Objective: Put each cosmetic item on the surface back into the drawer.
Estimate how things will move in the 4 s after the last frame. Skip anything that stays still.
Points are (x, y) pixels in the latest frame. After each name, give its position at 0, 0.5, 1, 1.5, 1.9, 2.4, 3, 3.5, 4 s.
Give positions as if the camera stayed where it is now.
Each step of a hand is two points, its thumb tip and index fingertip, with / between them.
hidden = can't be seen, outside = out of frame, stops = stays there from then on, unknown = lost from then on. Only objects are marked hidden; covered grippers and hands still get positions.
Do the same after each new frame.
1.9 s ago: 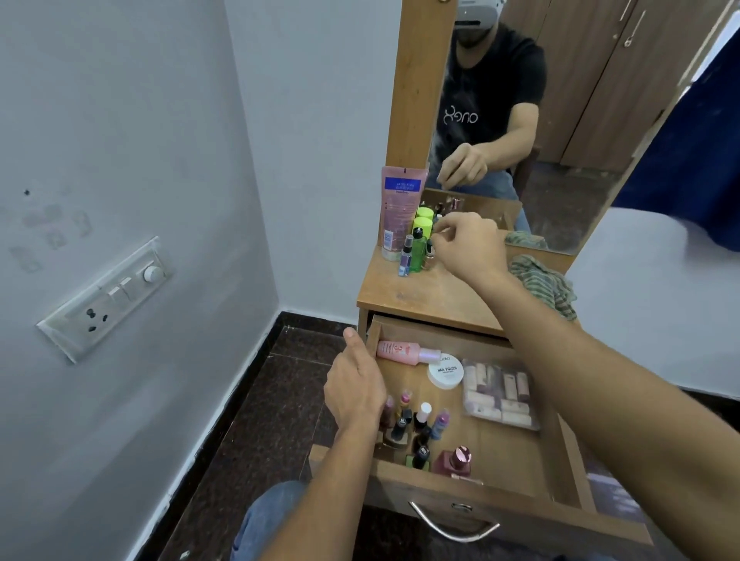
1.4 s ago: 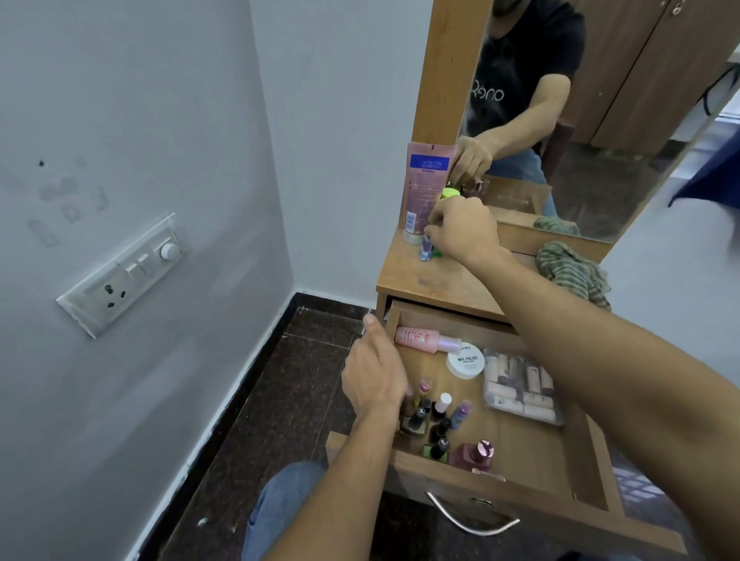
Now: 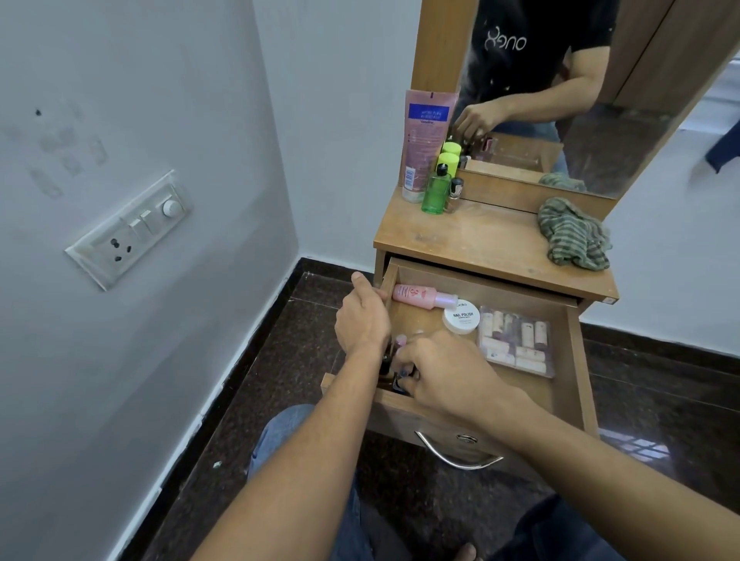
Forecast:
clear green bottle with black cap: (436, 191) (436, 191) (434, 192) (435, 197) (408, 252) (382, 357) (380, 369) (379, 371) (378, 375)
left hand: (351, 274)/(388, 294) (368, 273)/(386, 293) (355, 285)/(385, 302) (341, 282)/(383, 301) (319, 280)/(373, 296) (300, 282)/(364, 295) (303, 280)/(365, 296) stops
right hand: (403, 379)/(399, 376) (411, 312)/(417, 308) (445, 171)/(445, 167) (432, 183)/(443, 180) (413, 230)/(427, 233) (381, 341)/(395, 342) (378, 356)/(391, 356) (379, 355)/(391, 354) (383, 364)/(388, 370)

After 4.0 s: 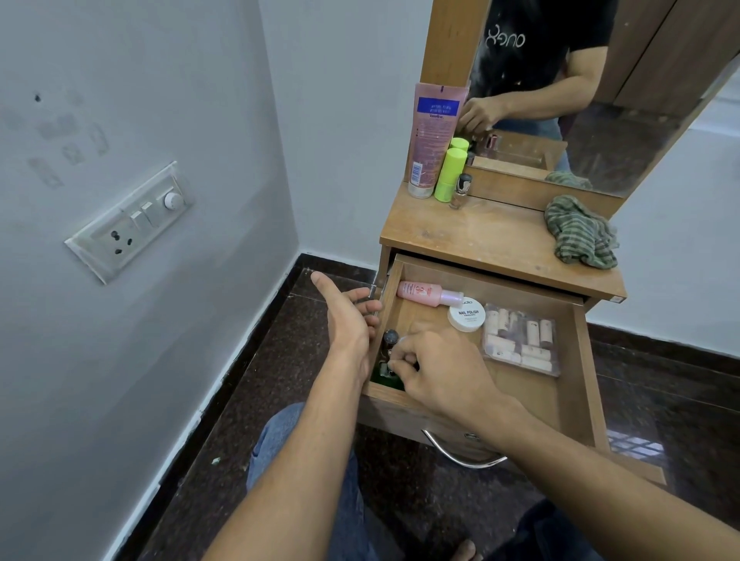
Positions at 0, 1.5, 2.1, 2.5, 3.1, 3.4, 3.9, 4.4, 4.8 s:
brown nail polish bottle with black cap: (461, 192) (471, 225) (484, 368) (469, 376) (464, 386) stops
neon yellow-green bottle: (450, 175) (450, 175) (450, 175) (450, 175) (450, 175) (450, 175) (450, 174) (468, 189) (514, 297)
left hand: (314, 274)/(373, 291) (357, 268)/(385, 294) (357, 267)/(385, 291) (356, 266)/(386, 292) (355, 266)/(386, 292) (391, 269)/(393, 296) (399, 271)/(394, 296) stops
right hand: (391, 361)/(396, 367) (467, 225)/(474, 221) (471, 380)/(491, 368) (459, 381)/(477, 371) (458, 379)/(481, 366) (474, 251)/(488, 249) (454, 159)/(457, 149) (469, 174)/(480, 163) (513, 287)/(523, 277)

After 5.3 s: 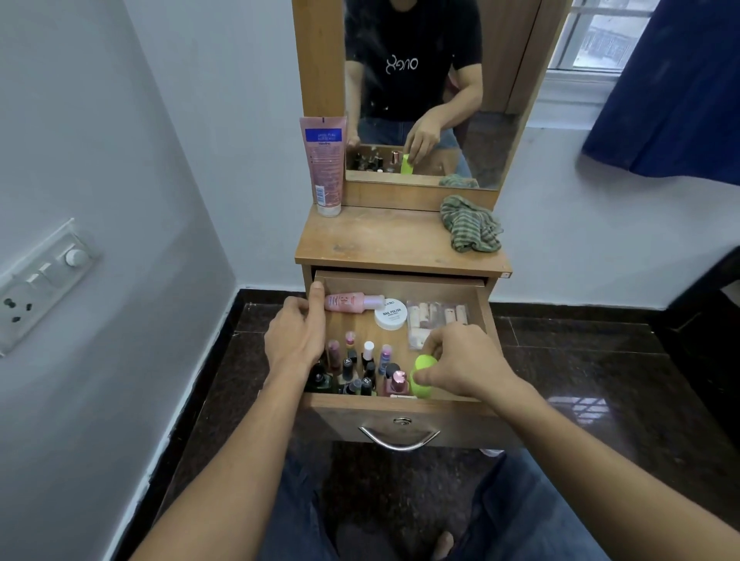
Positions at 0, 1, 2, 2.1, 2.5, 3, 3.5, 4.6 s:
large pink tube with blue label: (326, 164) (326, 164) (346, 168) (362, 201) (394, 294) (381, 315) (381, 321) (392, 319)
left hand: (314, 283)/(313, 307) (320, 285)/(315, 306) (322, 287)/(314, 295) (323, 287)/(309, 277) (358, 275)/(342, 243) (353, 319)/(359, 293) (349, 323)/(357, 295) (374, 296)/(370, 285)
right hand: (417, 375)/(428, 363) (376, 256)/(387, 239) (377, 151)/(380, 151) (403, 190)/(401, 184) (426, 298)/(426, 298) (411, 322)/(410, 318) (407, 323)/(418, 328) (426, 301)/(428, 309)

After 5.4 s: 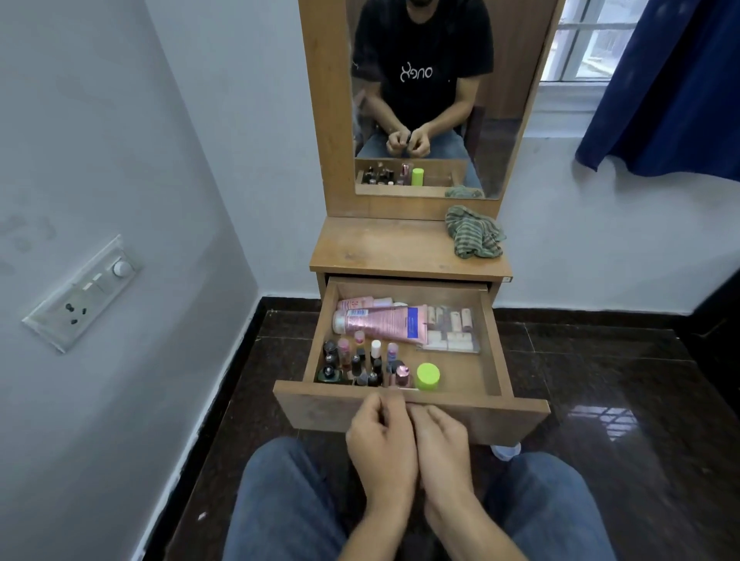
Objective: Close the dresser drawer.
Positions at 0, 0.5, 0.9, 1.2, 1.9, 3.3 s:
clear green bottle with black cap: (330, 371) (330, 371) (330, 356) (334, 335) (345, 292) hidden
neon yellow-green bottle: (428, 376) (428, 376) (426, 358) (424, 338) (424, 296) hidden
large pink tube with blue label: (383, 323) (383, 323) (382, 314) (383, 299) (390, 283) hidden
wooden drawer with metal handle: (407, 359) (405, 358) (407, 344) (407, 330) (407, 308) (406, 311)
left hand: (390, 389)/(402, 422) (373, 421)/(385, 434) (381, 402)/(400, 411) (381, 378)/(400, 387) (387, 335)/(402, 344) (391, 296)/(383, 322)
right hand: (403, 415)/(392, 423) (412, 432)/(400, 431) (417, 406)/(399, 412) (416, 381)/(400, 388) (414, 334)/(403, 343) (415, 302)/(410, 325)

